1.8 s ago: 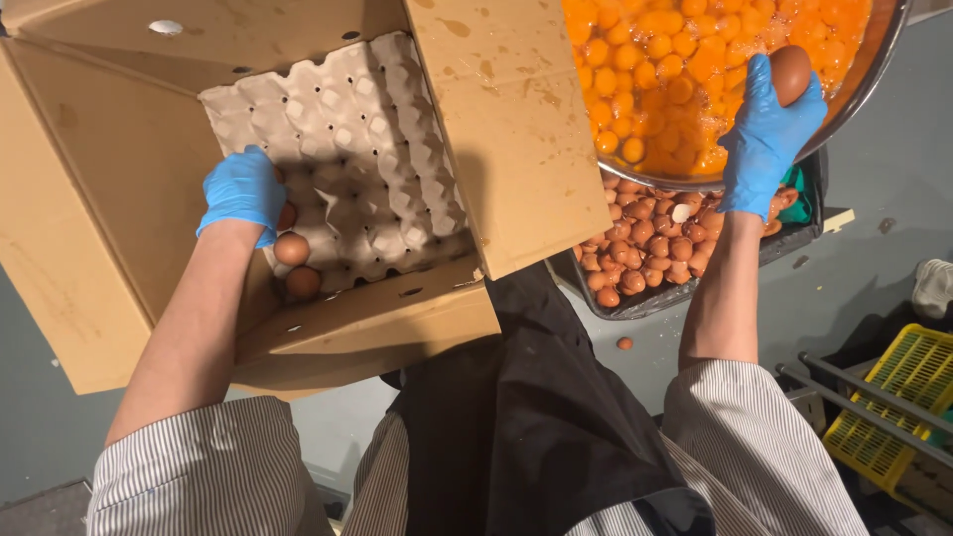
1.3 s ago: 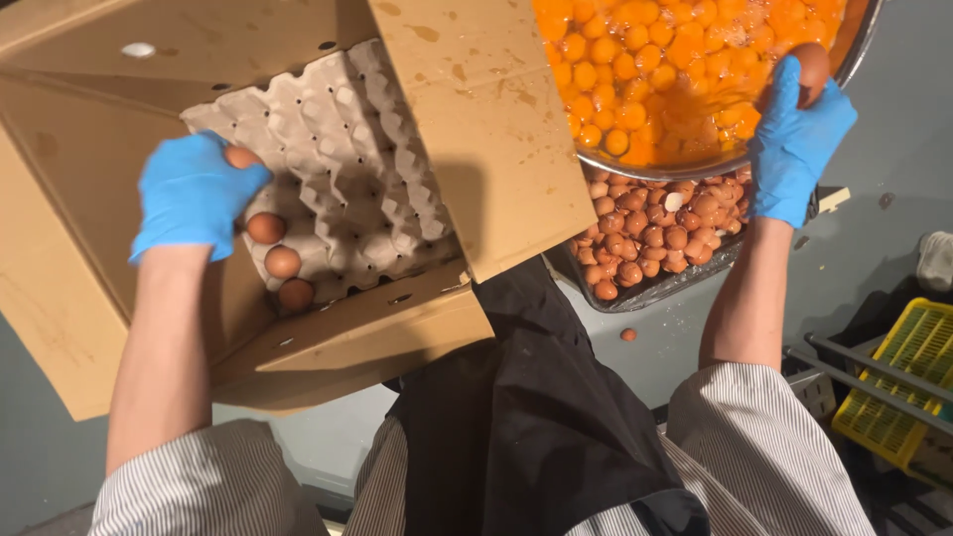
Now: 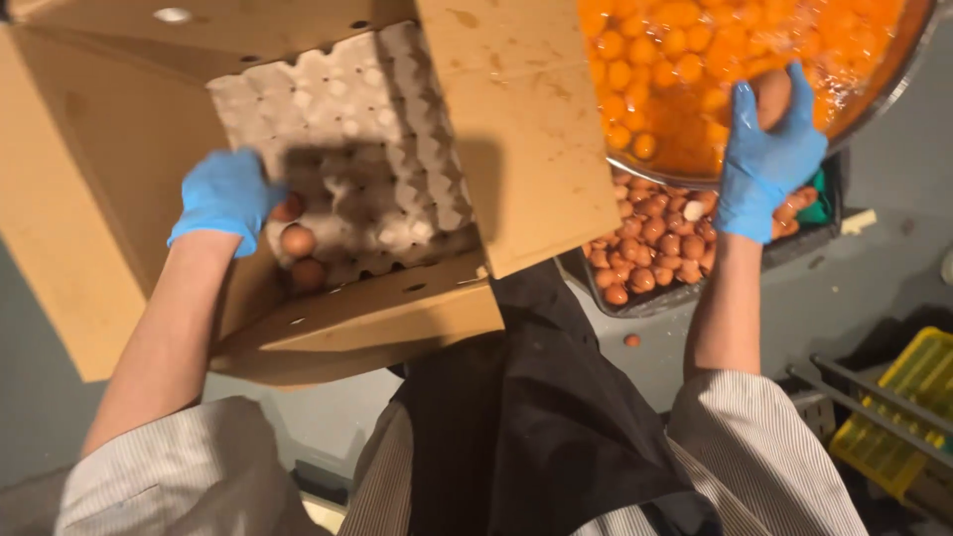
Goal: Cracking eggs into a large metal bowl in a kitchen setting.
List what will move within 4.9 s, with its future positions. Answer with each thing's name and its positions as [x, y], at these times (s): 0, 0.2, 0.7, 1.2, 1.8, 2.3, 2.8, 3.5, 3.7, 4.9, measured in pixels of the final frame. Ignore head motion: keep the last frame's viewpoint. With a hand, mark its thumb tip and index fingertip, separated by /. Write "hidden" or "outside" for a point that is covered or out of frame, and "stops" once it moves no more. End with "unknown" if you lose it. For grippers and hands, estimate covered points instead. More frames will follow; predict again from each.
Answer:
brown egg: [771, 98] [825, 121] hidden hidden hidden hidden hidden hidden hidden hidden
brown egg: [287, 207] [286, 204] [330, 81] [743, 188] [814, 162] hidden hidden hidden hidden hidden
brown egg: [296, 240] [296, 240] [296, 240] [296, 240] [290, 238] [679, 184] [808, 140] [764, 235] hidden hidden
brown egg: [307, 274] [307, 274] [307, 274] [307, 274] [307, 274] [307, 274] [307, 274] [312, 184] [590, 162] hidden
left hand: [291, 188]/[258, 180] [289, 209]/[275, 202] [358, 113]/[316, 56] [588, 112]/[527, 107] [299, 255]/[286, 246] [692, 224]/[676, 191] [348, 189]/[310, 197] [336, 203]/[327, 182] [614, 199]/[605, 190] [389, 255]/[409, 191]
right hand: [743, 94]/[791, 71] [776, 103]/[821, 80] [772, 247]/[790, 231] [738, 173]/[772, 166] [804, 143]/[818, 123] [686, 218]/[838, 161] [763, 130]/[805, 126] [772, 214]/[801, 211] [746, 230]/[850, 210] [871, 188]/[859, 192]

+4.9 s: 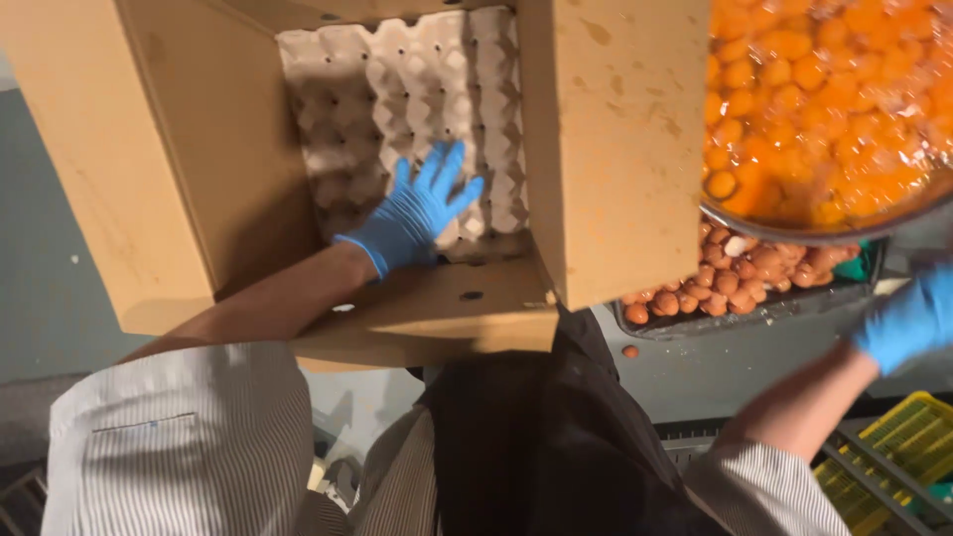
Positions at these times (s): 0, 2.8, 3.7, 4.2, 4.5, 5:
grey pulp egg tray: [410, 137] hidden outside outside outside hidden
brown egg: hidden [518, 77] [518, 77] [518, 77] [558, 76] [658, 75]
right hand: [932, 260]/[917, 262] [837, 99]/outside unknown

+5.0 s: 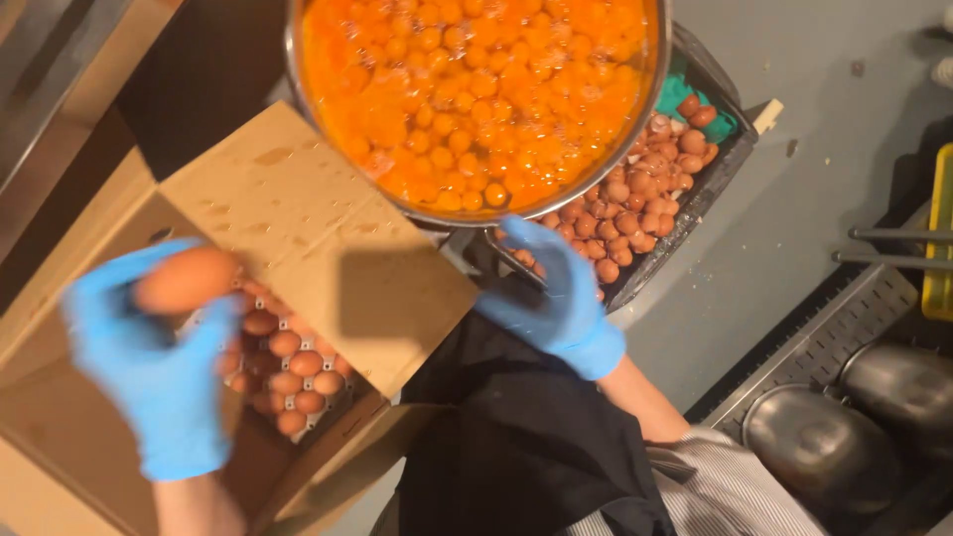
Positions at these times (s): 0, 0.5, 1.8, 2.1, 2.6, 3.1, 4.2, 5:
brown egg: [189, 280] [580, 177] hidden hidden hidden hidden hidden hidden
brown egg: hidden hidden [435, 208] [591, 164] [565, 91] [644, 112] hidden hidden
brown egg: hidden hidden hidden hidden hidden [151, 255] [614, 115] hidden
brown egg: [348, 299] [348, 299] [348, 299] [348, 299] [348, 299] [348, 299] [348, 299] [265, 195]
left hand: [232, 295]/[161, 261] [215, 268]/[192, 257] [422, 240]/[387, 186] [195, 253]/[184, 260] [339, 296]/[338, 276] [161, 276]/[120, 262] [262, 278]/[249, 260] [313, 226]/[282, 191]
right hand: [484, 296]/[507, 223] [554, 178]/[579, 157] [423, 221]/[435, 170] [560, 172]/[585, 155] [529, 88]/[557, 66] [617, 103]/[629, 104] [577, 122]/[604, 110] [533, 187]/[625, 102]

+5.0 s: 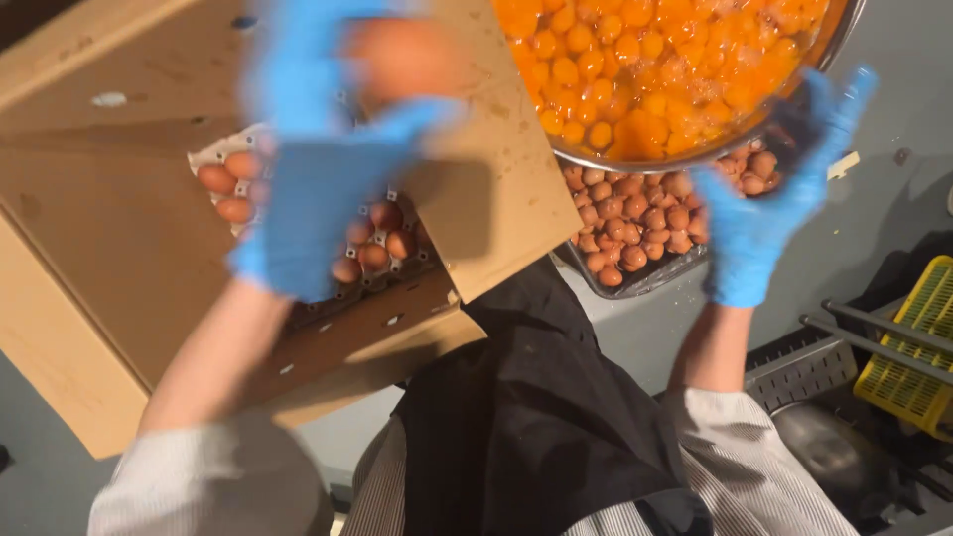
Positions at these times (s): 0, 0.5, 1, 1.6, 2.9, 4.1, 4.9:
brown egg: [405, 60] [678, 139] [796, 115] hidden hidden hidden hidden
brown egg: [404, 247] [404, 247] [422, 214] [447, 170] hidden hidden hidden
brown egg: [358, 194] [358, 194] [358, 194] hidden [343, 111] [765, 74] hidden
brown egg: [339, 163] [339, 163] [339, 163] hidden hidden [345, 168] [695, 134]
left hand: [450, 113]/[419, 62] [365, 171]/[348, 162] [402, 246]/[432, 220] [455, 184]/[417, 121] [362, 146]/[326, 68] [328, 158]/[325, 158] [669, 134]/[675, 65]
right hand: [679, 149]/[851, 81] [655, 135]/[687, 126] [771, 90]/[780, 83] [524, 224]/[611, 99] [730, 167]/[859, 137] [735, 59]/[775, 30] [642, 148]/[706, 91]

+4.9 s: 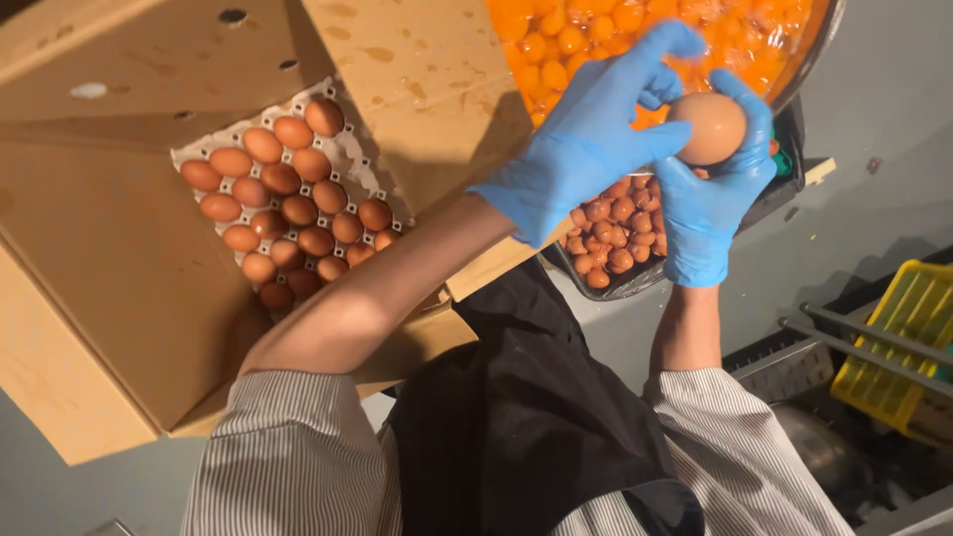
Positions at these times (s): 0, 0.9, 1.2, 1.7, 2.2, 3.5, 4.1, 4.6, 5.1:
brown egg: [706, 128] [724, 65] [759, 53] hidden hidden hidden hidden hidden hidden
brown egg: [374, 214] [386, 220] [389, 221] [410, 50] [693, 158] hidden hidden hidden hidden
brown egg: [387, 241] [387, 241] [387, 241] [387, 241] hidden [698, 124] [743, 61] hidden hidden
brown egg: [323, 116] [323, 116] [323, 116] [323, 116] [323, 116] [323, 116] [335, 127] [458, 61] [700, 146]
left hand: [682, 125]/[690, 54] [383, 226]/[388, 221] [379, 232]/[401, 210] [457, 103]/[414, 19] [537, 121]/[530, 67] [630, 133]/[610, 10] [323, 134]/[333, 108] [481, 101]/[438, 37] [636, 154]/[595, 7]
right hand: [653, 140]/[719, 83] [699, 44]/[720, 35] [737, 42]/[733, 72] [819, 148]/[877, 133] [679, 154]/[725, 136] [644, 123]/[688, 98] [708, 50]/[773, 10] [854, 129]/[906, 129] [647, 143]/[686, 126]

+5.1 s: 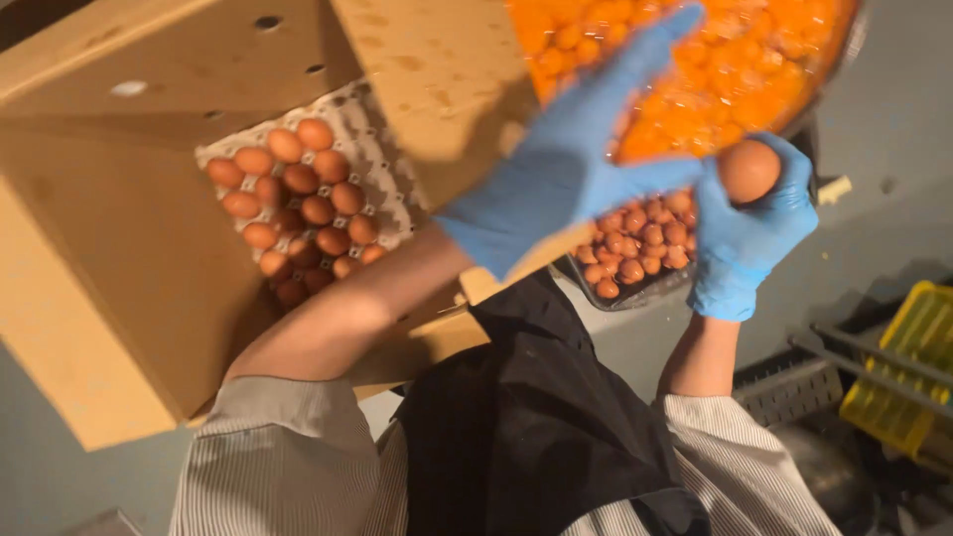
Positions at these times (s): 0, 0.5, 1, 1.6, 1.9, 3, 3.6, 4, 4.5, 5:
brown egg: [748, 170] [750, 89] [873, 120] hidden hidden hidden hidden hidden hidden hidden
brown egg: [316, 134] [345, 128] [327, 100] [732, 160] [721, 172] hidden hidden hidden hidden hidden
brown egg: [331, 165] [331, 165] [331, 165] [331, 165] [378, 164] [723, 158] [750, 105] [825, 89] hidden hidden
brown egg: [347, 198] [347, 198] [347, 198] [347, 198] [347, 198] [347, 198] [347, 198] [369, 205] [639, 109] [754, 170]
left hand: [692, 174]/[676, 27] [341, 134]/[339, 118] [332, 117]/[318, 88] [705, 184]/[714, 57] [399, 101]/[385, 75] [702, 191]/[719, 74] [351, 214]/[353, 215] [361, 216]/[360, 192] [608, 150]/[605, 62] [386, 130]/[372, 111]
right hand: [692, 163]/[733, 149] [731, 67]/[751, 70] [844, 98]/[821, 121] [678, 147]/[725, 125] [699, 163]/[739, 154] [643, 167]/[733, 103] [730, 93]/[734, 103] [801, 84]/[774, 99] [646, 200]/[802, 96] [732, 167]/[754, 157]

